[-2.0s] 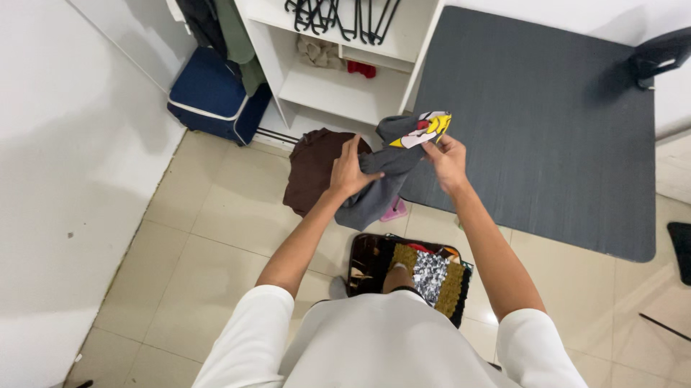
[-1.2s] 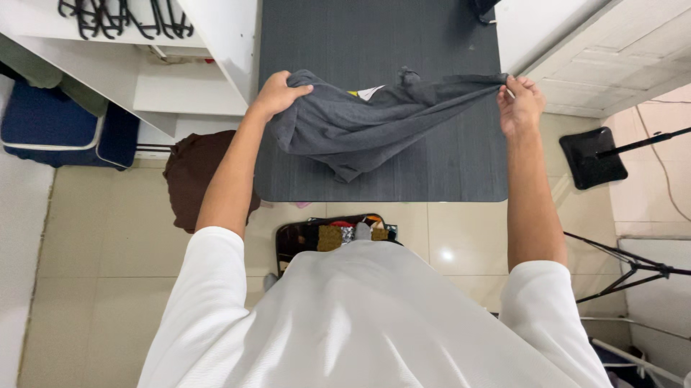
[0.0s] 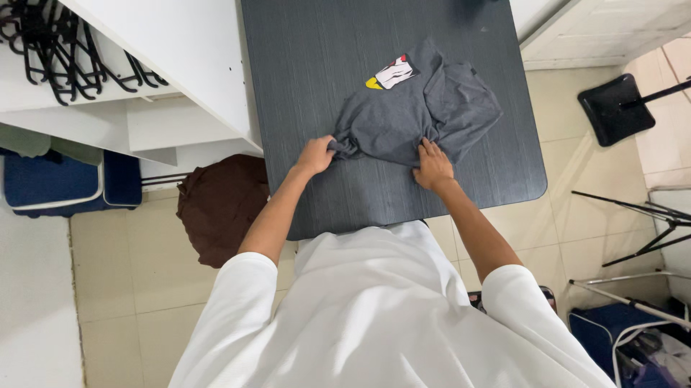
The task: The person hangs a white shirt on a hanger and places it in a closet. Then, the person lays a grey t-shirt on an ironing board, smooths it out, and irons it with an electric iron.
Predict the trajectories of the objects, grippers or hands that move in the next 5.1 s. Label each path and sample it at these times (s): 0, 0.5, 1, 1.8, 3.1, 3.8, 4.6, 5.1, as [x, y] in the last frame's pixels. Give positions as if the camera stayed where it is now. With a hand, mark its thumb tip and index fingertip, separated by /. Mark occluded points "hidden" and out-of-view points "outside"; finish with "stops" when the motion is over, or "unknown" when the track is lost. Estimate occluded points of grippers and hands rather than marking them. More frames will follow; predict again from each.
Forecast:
grey t-shirt: [416, 110] [381, 97] [373, 87] [395, 119] [422, 101] [427, 48] [396, 95] [385, 84]
left hand: [332, 150]/[334, 143] [309, 46]/[323, 36] [282, 36]/[277, 16] [381, 118]/[374, 115] [396, 77]/[384, 75] [360, 47]/[338, 41] [317, 71]/[306, 70] [294, 38]/[282, 32]
right hand: [414, 170]/[421, 142] [391, 131]/[394, 122] [446, 52]/[452, 41] [391, 146]/[399, 141] [457, 88]/[465, 70] [494, 42]/[522, 32] [495, 75]/[491, 72] [468, 15]/[463, 6]

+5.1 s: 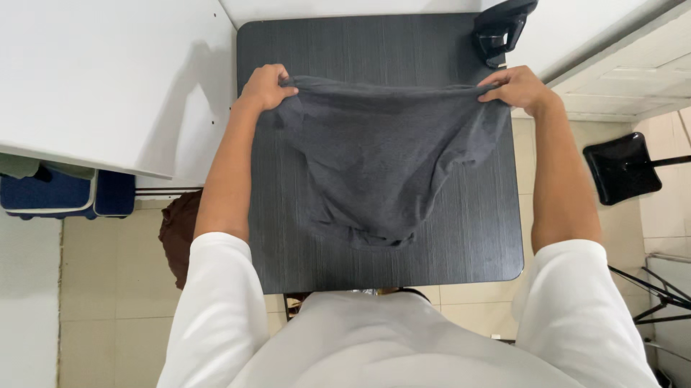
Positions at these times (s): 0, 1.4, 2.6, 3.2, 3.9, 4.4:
grey t-shirt: [383, 151] [373, 171] [345, 174] [369, 176] [371, 165] [369, 168]
left hand: [296, 91]/[285, 83] [297, 227]/[285, 222] [290, 239]/[284, 222] [311, 240]/[317, 205] [313, 238]/[317, 200] [324, 245]/[315, 201]
right hand: [484, 96]/[481, 85] [460, 246]/[466, 234] [428, 229]/[429, 226] [414, 163]/[421, 161] [435, 169]/[438, 164] [431, 177]/[432, 177]

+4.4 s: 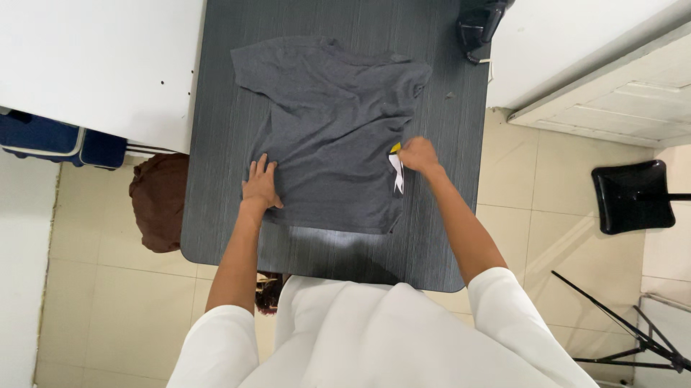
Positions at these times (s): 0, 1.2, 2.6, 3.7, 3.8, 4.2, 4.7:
grey t-shirt: [335, 135] [339, 138] [341, 143] [363, 152] [366, 150] [371, 124] [360, 103]
left hand: [278, 208]/[275, 163] [283, 205]/[274, 172] [260, 209]/[262, 208] [325, 94]/[316, 70] [334, 86]/[324, 62] [338, 65]/[330, 45] [296, 85]/[290, 75]
right hand: [403, 152]/[406, 153] [434, 109]/[437, 101] [404, 211]/[411, 208] [417, 93]/[420, 78] [401, 85]/[403, 71] [405, 66]/[413, 51] [389, 80]/[389, 67]

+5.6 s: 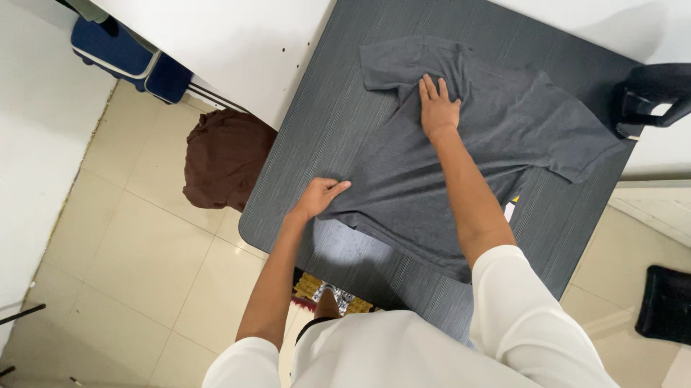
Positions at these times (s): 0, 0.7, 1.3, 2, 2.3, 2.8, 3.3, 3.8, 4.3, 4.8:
grey t-shirt: [453, 156] [445, 132] [440, 139] [447, 150] [442, 161] [424, 179] [421, 180] [429, 174] [421, 181] [425, 178]
left hand: [347, 188]/[333, 198] [339, 187]/[330, 188] [332, 208]/[340, 176] [333, 196]/[336, 190] [321, 202]/[324, 199] [334, 221]/[350, 191] [415, 186]/[414, 173] [488, 148]/[493, 124] [534, 162]/[540, 154] [568, 121]/[564, 120]
right hand: [430, 109]/[422, 80] [385, 60]/[395, 42] [427, 223]/[438, 211] [458, 269]/[465, 255] [472, 278]/[473, 271] [462, 256]/[472, 237] [488, 225]/[492, 225] [513, 221]/[507, 220] [496, 223]/[493, 219] [488, 240]/[484, 240]

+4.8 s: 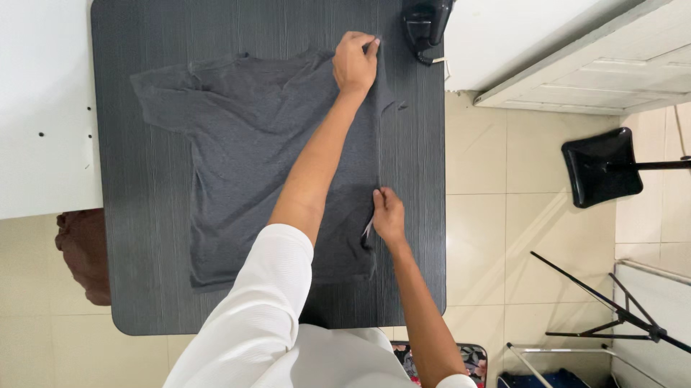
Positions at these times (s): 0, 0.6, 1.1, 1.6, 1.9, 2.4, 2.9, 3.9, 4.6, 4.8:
grey t-shirt: [283, 167] [297, 163] [294, 165] [306, 155] [303, 134] [297, 138] [303, 133] [305, 116] [304, 94] [301, 94]
left hand: [376, 42]/[373, 42] [375, 142]/[373, 115] [319, 171]/[316, 152] [239, 225]/[218, 200] [214, 173]/[196, 152] [219, 87]/[192, 53] [254, 42]/[239, 20] [275, 104]/[249, 74] [271, 101]/[240, 75] [270, 99]/[239, 73]
right hand: [376, 191]/[376, 192] [375, 208]/[382, 202] [385, 230]/[394, 224] [395, 233]/[408, 211] [406, 145]/[414, 133] [380, 81]/[387, 50] [343, 47]/[347, 18] [273, 19]/outside [188, 18]/outside [181, 40]/[169, 33]

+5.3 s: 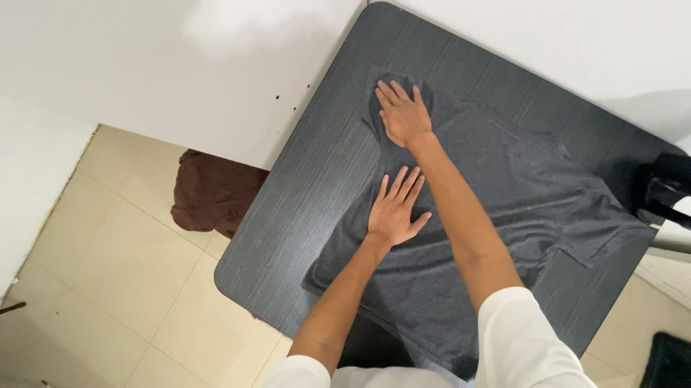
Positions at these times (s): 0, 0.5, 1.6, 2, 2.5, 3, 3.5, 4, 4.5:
grey t-shirt: [456, 224] [444, 215] [452, 207] [450, 215] [455, 206] [422, 215] stops
black electric iron: [664, 189] [664, 189] [664, 189] [664, 189] [664, 189] [664, 189] [660, 170] outside [455, 370]
left hand: [429, 213]/[419, 175] [381, 142]/[372, 113] [353, 211]/[346, 181] [336, 253]/[346, 210] [344, 260]/[352, 205] [362, 252]/[383, 200] [367, 250]/[384, 196] [363, 252]/[385, 200] [341, 253]/[352, 226]
right hand: [382, 111]/[379, 88] [449, 152]/[473, 130] [458, 221]/[483, 209] [449, 284]/[487, 280] [474, 292]/[502, 287] [531, 238]/[556, 227] [639, 178]/[656, 186] outside [466, 355]/[460, 365]

